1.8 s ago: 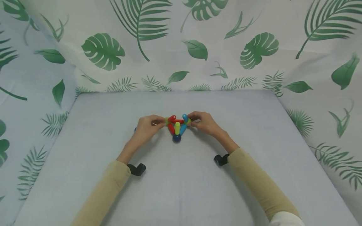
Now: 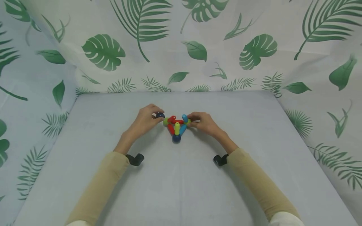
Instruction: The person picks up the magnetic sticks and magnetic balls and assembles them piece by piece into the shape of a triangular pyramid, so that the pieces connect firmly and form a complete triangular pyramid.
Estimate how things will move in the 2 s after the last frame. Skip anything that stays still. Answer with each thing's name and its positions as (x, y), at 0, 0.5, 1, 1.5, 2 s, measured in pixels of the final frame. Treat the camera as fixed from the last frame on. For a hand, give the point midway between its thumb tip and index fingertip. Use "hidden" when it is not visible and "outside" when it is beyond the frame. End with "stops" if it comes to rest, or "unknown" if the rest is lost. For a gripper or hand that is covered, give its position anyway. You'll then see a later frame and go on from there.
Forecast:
dark blue magnetic ball: (160, 116) (179, 113) (180, 114) (178, 118) (178, 118)
left hand: (170, 117) (189, 113) (190, 115) (187, 120) (186, 120)

